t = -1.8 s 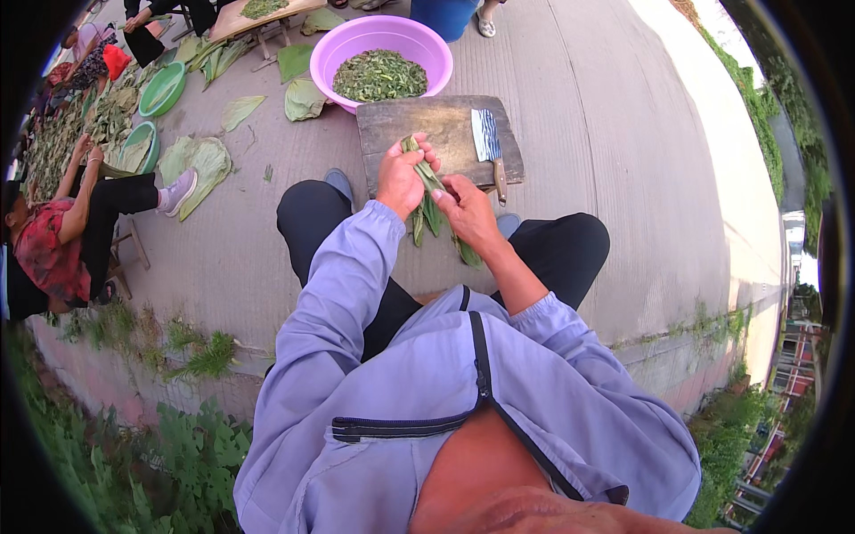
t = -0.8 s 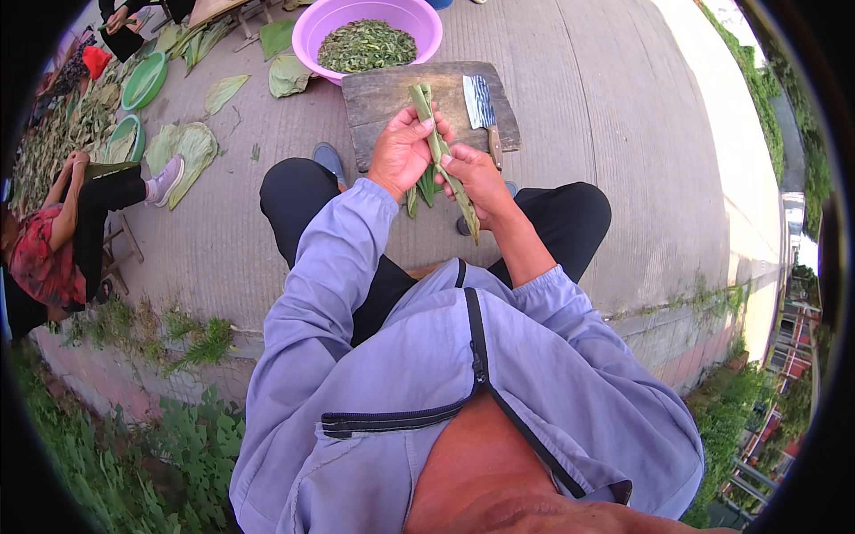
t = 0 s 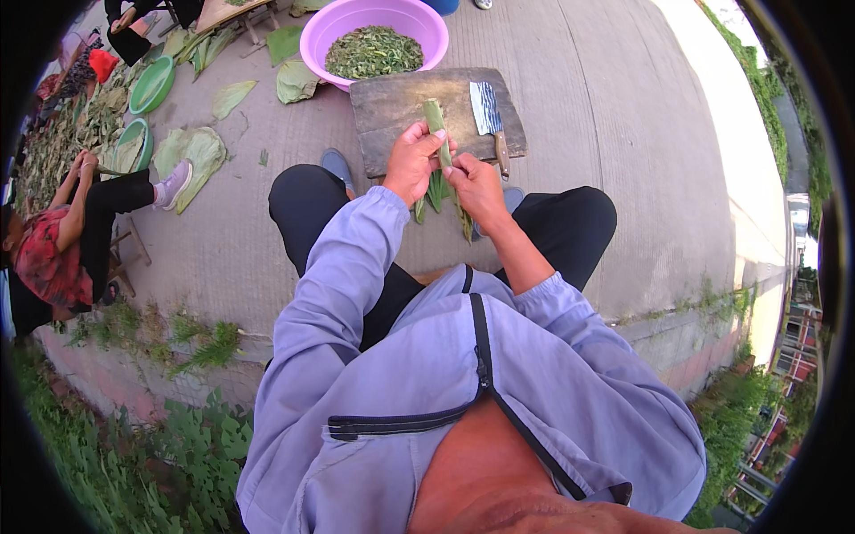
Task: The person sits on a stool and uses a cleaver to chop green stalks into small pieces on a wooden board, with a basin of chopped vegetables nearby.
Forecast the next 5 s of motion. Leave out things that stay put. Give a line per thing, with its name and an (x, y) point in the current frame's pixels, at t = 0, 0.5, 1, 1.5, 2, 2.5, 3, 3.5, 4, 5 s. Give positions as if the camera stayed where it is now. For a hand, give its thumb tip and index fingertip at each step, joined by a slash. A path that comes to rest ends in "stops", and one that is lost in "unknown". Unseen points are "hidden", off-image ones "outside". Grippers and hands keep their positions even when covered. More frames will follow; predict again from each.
rolled bundle of green leafy stalks: (445, 160) (440, 164) (433, 162) (419, 170) (434, 184) (409, 195) (413, 196) (413, 148) stops
cleaver with wooden handle: (489, 117) (489, 117) (489, 117) (489, 117) (495, 115) (504, 116) (520, 114) (527, 110) (510, 99) (499, 101)
left hand: (442, 133)/(441, 127) (442, 140)/(442, 137) (436, 138)/(435, 133) (420, 140)/(420, 136) (451, 175)/(452, 169) (423, 172)/(422, 169) (426, 174)/(424, 170) (432, 146)/(429, 140) (440, 147)/(437, 142) (442, 141)/(447, 133)
right hand: (447, 171)/(452, 173) (443, 174)/(447, 176) (433, 172)/(443, 174) (427, 181)/(435, 183) (494, 154)/(500, 158) (498, 154)/(503, 156) (504, 148)/(508, 147) (508, 149)/(515, 146) (494, 153)/(501, 152) (493, 155)/(501, 155)

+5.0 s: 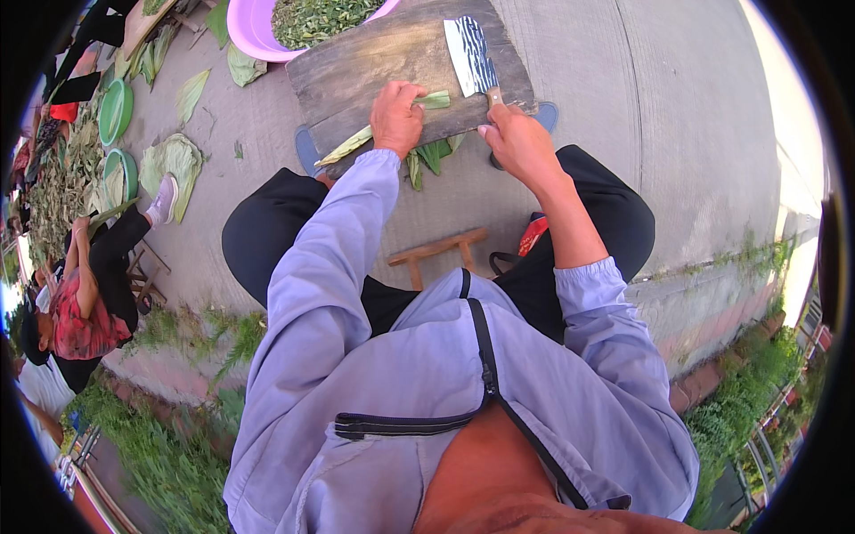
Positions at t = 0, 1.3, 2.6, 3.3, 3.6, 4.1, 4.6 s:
cleaver with wooden handle: (476, 65) (488, 79) (468, 90) (463, 99) (458, 104) (453, 102) (450, 95)
right hand: (484, 129)/(497, 123) (470, 129)/(475, 125) (489, 134)/(497, 143) (481, 143)/(495, 149) (478, 152)/(491, 155) (469, 149)/(483, 153) (467, 140)/(480, 145)

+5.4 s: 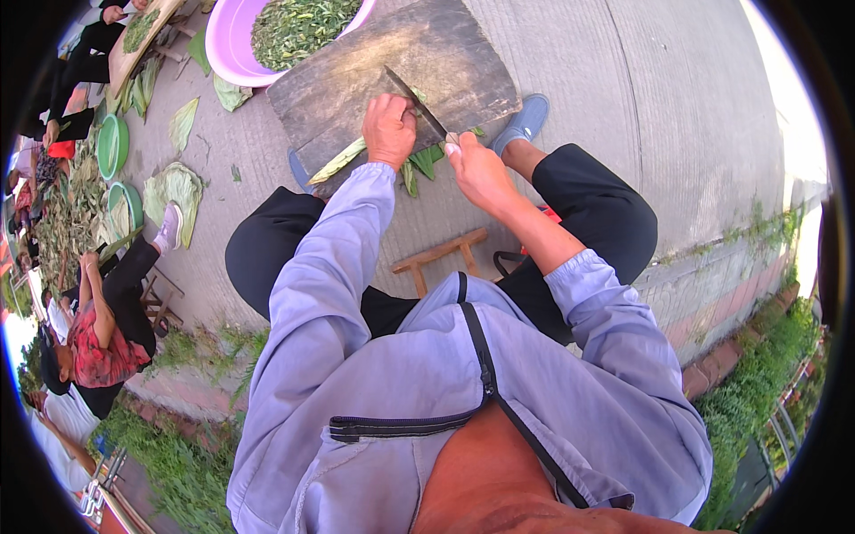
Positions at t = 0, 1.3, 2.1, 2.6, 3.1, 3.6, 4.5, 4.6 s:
cleaver with wooden handle: (422, 108) (420, 99) (421, 115) (414, 108) (419, 107) (416, 112) (405, 102) (404, 102)
right hand: (449, 148)/(463, 152) (447, 140)/(462, 143) (448, 157)/(464, 160) (441, 150)/(455, 153) (444, 144)/(457, 149) (444, 154)/(461, 154) (431, 139)/(445, 142) (432, 139)/(446, 143)

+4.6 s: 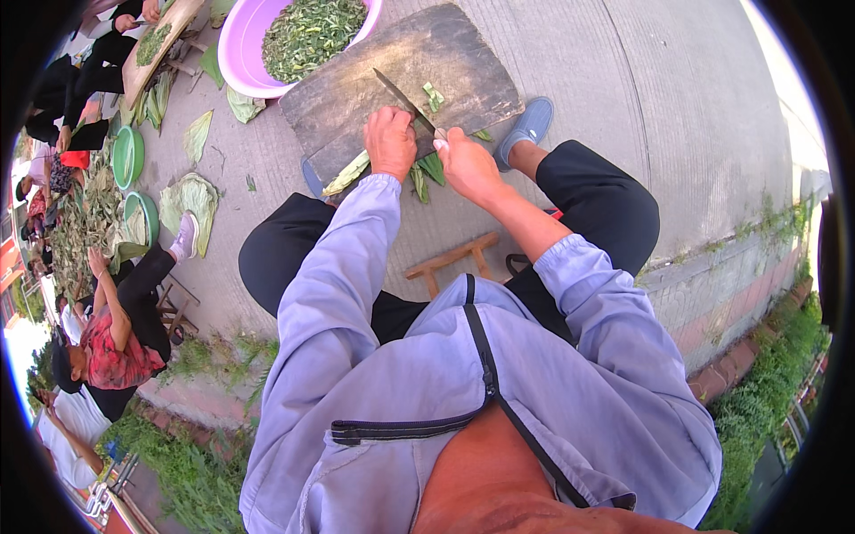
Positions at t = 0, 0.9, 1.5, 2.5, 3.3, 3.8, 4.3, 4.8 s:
cleaver with wooden handle: (410, 108) (423, 111) (421, 121) (416, 109) (414, 111) (417, 125) (410, 119) (414, 110)
right hand: (438, 143)/(453, 146) (450, 146)/(466, 148) (453, 160)/(467, 163) (443, 144)/(459, 148) (443, 147)/(460, 149) (447, 159)/(464, 160) (439, 154)/(456, 157) (441, 146)/(456, 151)

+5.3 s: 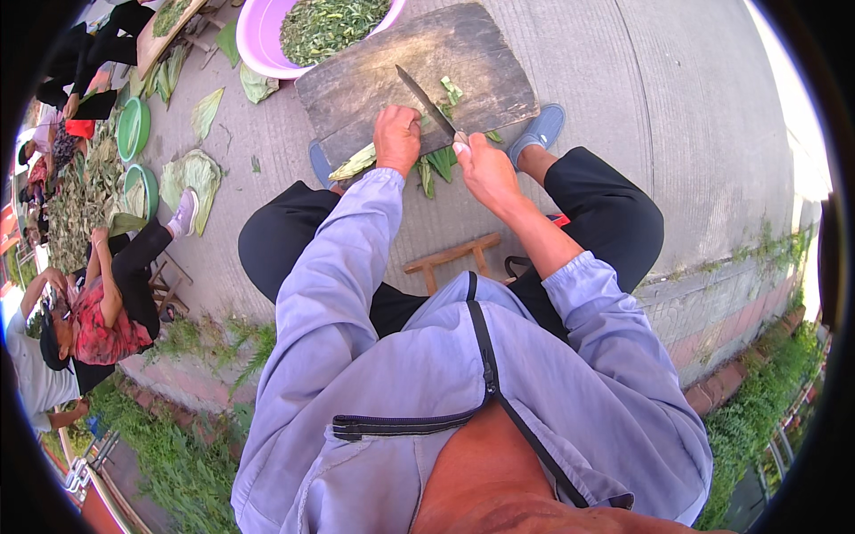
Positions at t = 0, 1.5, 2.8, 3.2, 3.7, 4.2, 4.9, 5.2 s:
right hand: (457, 147)/(472, 151) (444, 149)/(458, 153) (452, 144)/(468, 149) (450, 150)/(465, 155) (448, 148)/(463, 150) (443, 137)/(457, 140) (452, 145)/(468, 150) (449, 151)/(465, 155)

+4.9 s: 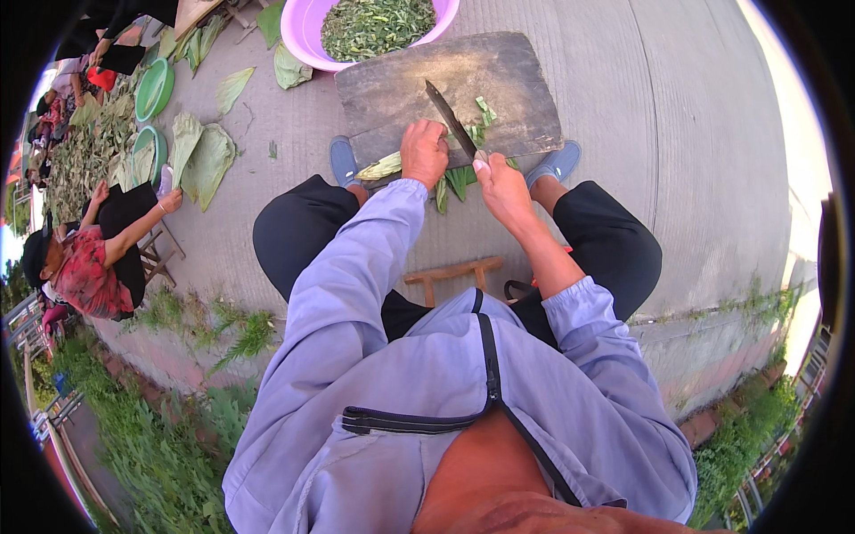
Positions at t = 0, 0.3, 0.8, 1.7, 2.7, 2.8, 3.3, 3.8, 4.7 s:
rolled bundle of green leafy stalks: (397, 162) (396, 162) (397, 161) (395, 163) (393, 165) (393, 164) (394, 164) (411, 162) (449, 232)
cleaver with wooden handle: (456, 125) (451, 130) (444, 122) (451, 126) (446, 127) (446, 128) (439, 119) (447, 111) (456, 169)
left hand: (440, 140)/(444, 133) (438, 140)/(442, 134) (438, 139)/(441, 136) (437, 141)/(440, 135) (435, 142)/(439, 135) (435, 142)/(439, 135) (437, 144)/(441, 136) (425, 154)/(422, 144) (440, 200)/(435, 192)
right hand: (478, 164)/(491, 171) (474, 169)/(487, 174) (465, 161)/(478, 167) (471, 164)/(484, 169) (468, 164)/(482, 170) (468, 165)/(482, 171) (459, 158)/(472, 164) (468, 149)/(480, 157) (452, 240)/(468, 227)

